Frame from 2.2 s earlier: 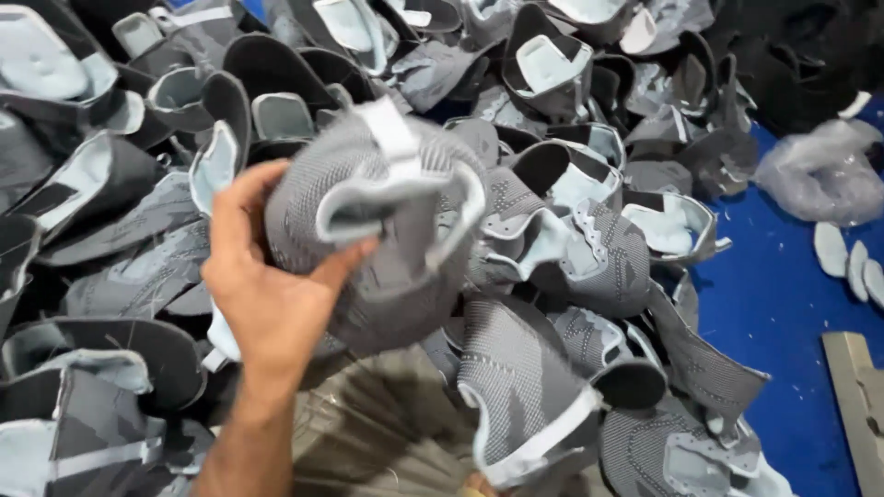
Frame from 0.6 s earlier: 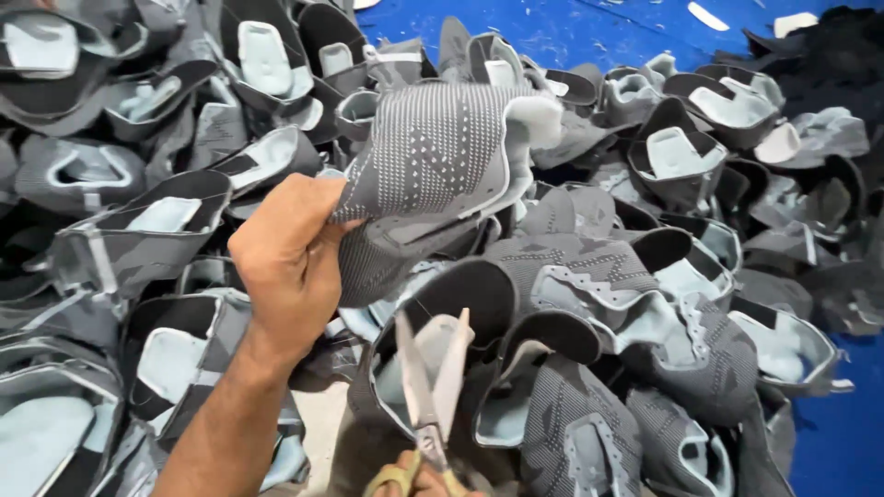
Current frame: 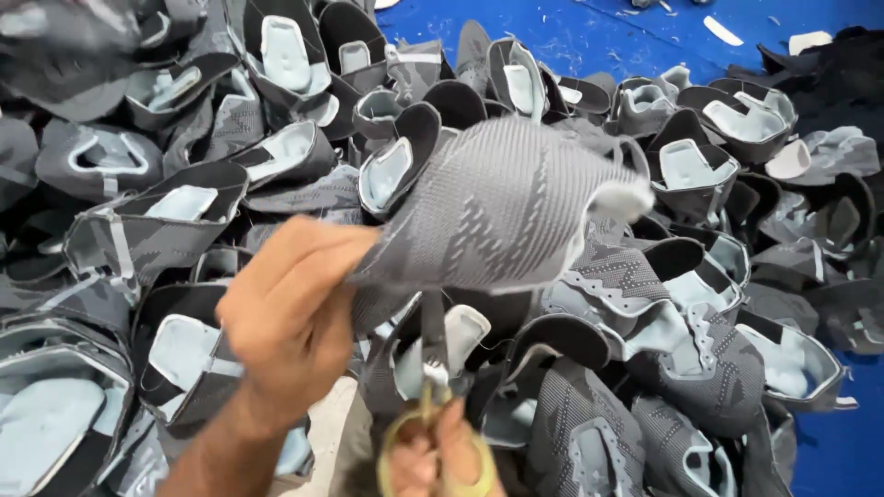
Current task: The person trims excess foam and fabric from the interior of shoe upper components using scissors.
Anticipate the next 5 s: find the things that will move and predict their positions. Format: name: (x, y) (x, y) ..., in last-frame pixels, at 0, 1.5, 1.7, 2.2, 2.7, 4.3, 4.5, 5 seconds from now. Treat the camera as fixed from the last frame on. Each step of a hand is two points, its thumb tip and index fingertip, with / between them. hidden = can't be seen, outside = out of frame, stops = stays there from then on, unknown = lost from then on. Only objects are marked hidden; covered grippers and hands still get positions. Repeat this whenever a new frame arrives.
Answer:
yellow-handled scissors: (435, 380) (469, 429) (461, 417) (462, 417) (461, 415) (508, 487) (501, 448) (480, 437)
grey knit shoe upper: (497, 207) (453, 305) (451, 299) (451, 302) (447, 307) (446, 287) (459, 291) (455, 292)
left hand: (353, 253)/(360, 236) (433, 313)/(428, 307) (420, 307)/(421, 300) (409, 298)/(405, 294) (408, 304)/(404, 301) (437, 384)/(437, 367) (445, 381)/(433, 358) (441, 331)/(437, 325)
right hand: (477, 397)/(437, 433) (513, 461)/outside (500, 450)/(470, 491) (506, 456)/(469, 492) (512, 442)/(469, 489) outside outside (511, 472)/outside

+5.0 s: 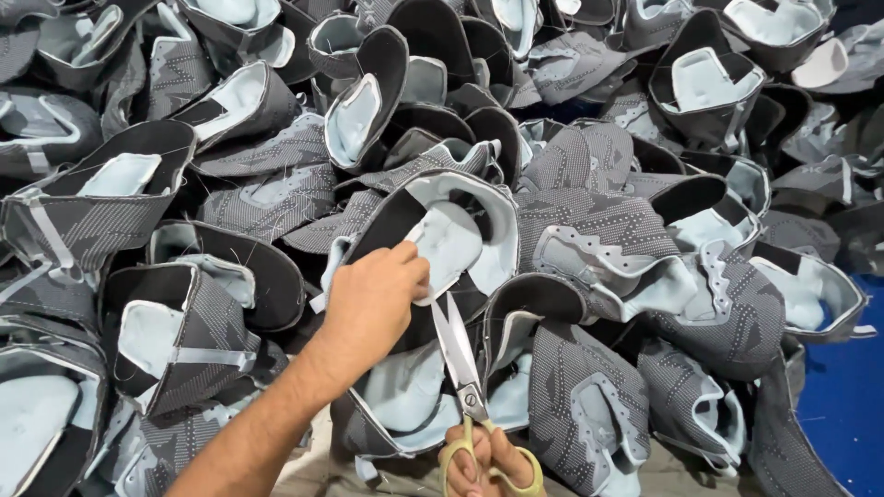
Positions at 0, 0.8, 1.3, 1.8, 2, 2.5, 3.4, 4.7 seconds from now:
yellow-handled scissors: (471, 396) (447, 371) (446, 364) (451, 378) (455, 378) (463, 345) (457, 339) (471, 346)
grey knit shoe upper: (435, 248) (438, 254) (441, 254) (446, 254) (439, 260) (438, 265) (430, 268) (430, 275)
left hand: (422, 293)/(416, 287) (410, 258)/(403, 256) (410, 258)/(404, 257) (416, 252)/(438, 233) (453, 269)/(459, 262) (431, 244)/(434, 239) (426, 247)/(435, 235) (444, 254)/(433, 245)
right hand: (503, 430)/(471, 470) (505, 393)/(464, 447) (499, 383)/(463, 433) (486, 411)/(456, 446) (488, 415)/(459, 448) (489, 375)/(459, 416) (480, 359)/(449, 401) (503, 371)/(468, 413)

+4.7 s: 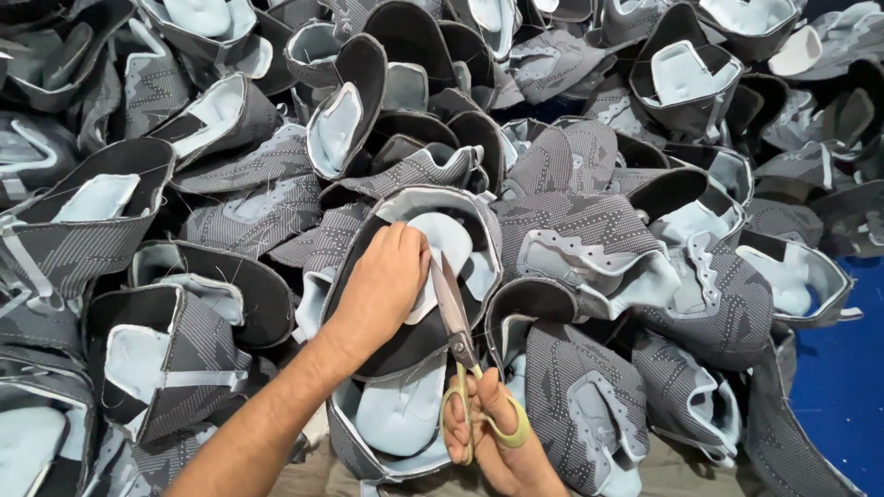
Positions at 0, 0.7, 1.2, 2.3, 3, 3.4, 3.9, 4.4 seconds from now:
yellow-handled scissors: (461, 348) (456, 344) (479, 363) (468, 402) (462, 417) (470, 399) (518, 422) (537, 390)
grey knit shoe upper: (417, 279) (412, 278) (424, 280) (414, 254) (416, 257) (415, 256) (416, 255) (453, 232)
left hand: (430, 257)/(419, 249) (419, 253)/(409, 246) (410, 254)/(406, 240) (377, 334)/(381, 297) (405, 327)/(390, 315) (403, 328)/(388, 319) (363, 288)/(332, 251) (359, 306)/(378, 275)
right hand: (494, 372)/(462, 416) (492, 362)/(466, 412) (505, 396)/(475, 432) (470, 448)/(470, 469) (510, 459)/(476, 479) (534, 432)/(495, 478) (571, 470)/(530, 489) (602, 459)/(495, 412)

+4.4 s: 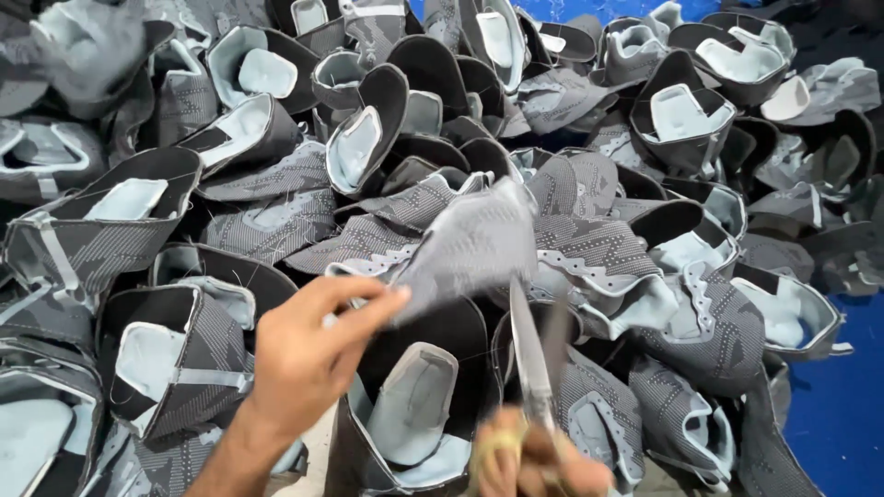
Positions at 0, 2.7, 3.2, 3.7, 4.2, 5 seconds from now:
yellow-handled scissors: (539, 403) hidden (437, 422) (432, 439) (429, 347) (526, 419)
grey knit shoe upper: (417, 400) (419, 260) (352, 259) (352, 219) (294, 249) (411, 296)
left hand: (373, 316)/(393, 286) (379, 265)/(366, 236) (282, 236)/(283, 220) (293, 247)/(315, 226) (191, 286)/(244, 249) (380, 255)/(359, 228)

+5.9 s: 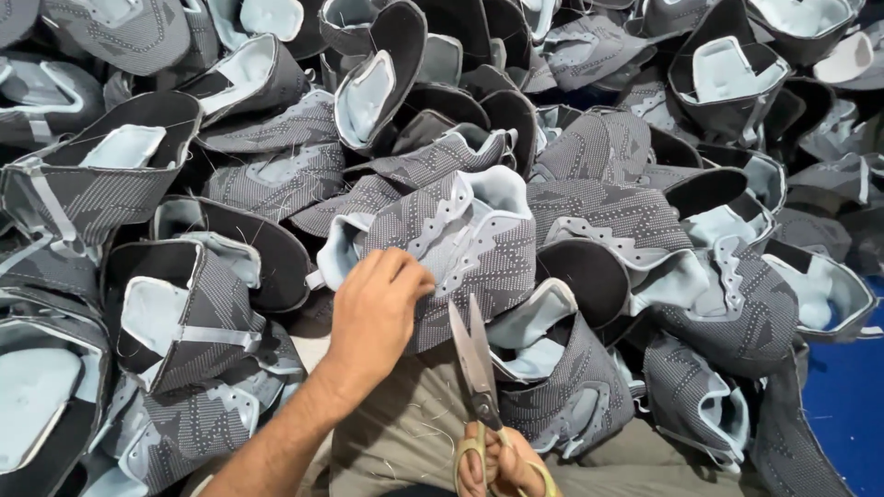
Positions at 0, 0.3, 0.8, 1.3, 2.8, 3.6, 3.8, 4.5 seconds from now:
yellow-handled scissors: (483, 403) (466, 388) (464, 389) (454, 374) (522, 388) (489, 410) (475, 401) (474, 391)
grey knit shoe upper: (449, 260) (450, 261) (446, 264) (447, 262) (429, 176) (467, 256) stops
left hand: (434, 291)/(424, 283) (426, 278)/(417, 275) (402, 274)/(395, 266) (403, 277)/(397, 267) (420, 296)/(425, 261) (452, 296)/(449, 275) (446, 282)/(439, 276) (435, 275)/(436, 261)
right hand: (512, 460)/(476, 468) (501, 431)/(470, 455) (518, 432)/(471, 458) (498, 399)/(458, 433) (525, 451)/(496, 446) (525, 463)/(477, 435) (524, 448)/(473, 448) (511, 429)/(477, 462)

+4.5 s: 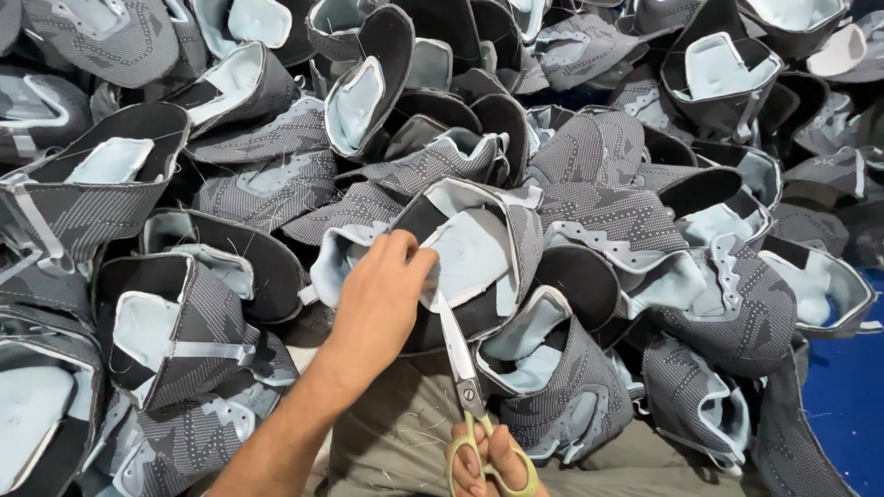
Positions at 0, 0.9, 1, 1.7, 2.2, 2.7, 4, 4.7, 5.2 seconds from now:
yellow-handled scissors: (468, 393) (479, 393) (477, 394) (499, 349) (495, 343) (490, 365) hidden hidden (557, 416)
grey knit shoe upper: (456, 260) (454, 265) (449, 268) (453, 268) (453, 269) (448, 274) (414, 229) (506, 242) (523, 267)
left hand: (425, 280)/(426, 265) (457, 265)/(471, 233) (463, 264)/(466, 239) (467, 252)/(459, 246) (469, 255)/(459, 249) (452, 258)/(445, 253) (395, 295)/(394, 280) (466, 357)/(498, 326) (476, 281)/(453, 223)
right hand: (506, 432)/(473, 466) (503, 432)/(485, 460) (504, 433)/(486, 460) (514, 376)/(500, 416) (513, 369)/(498, 410) (532, 387)/(493, 427) unknown

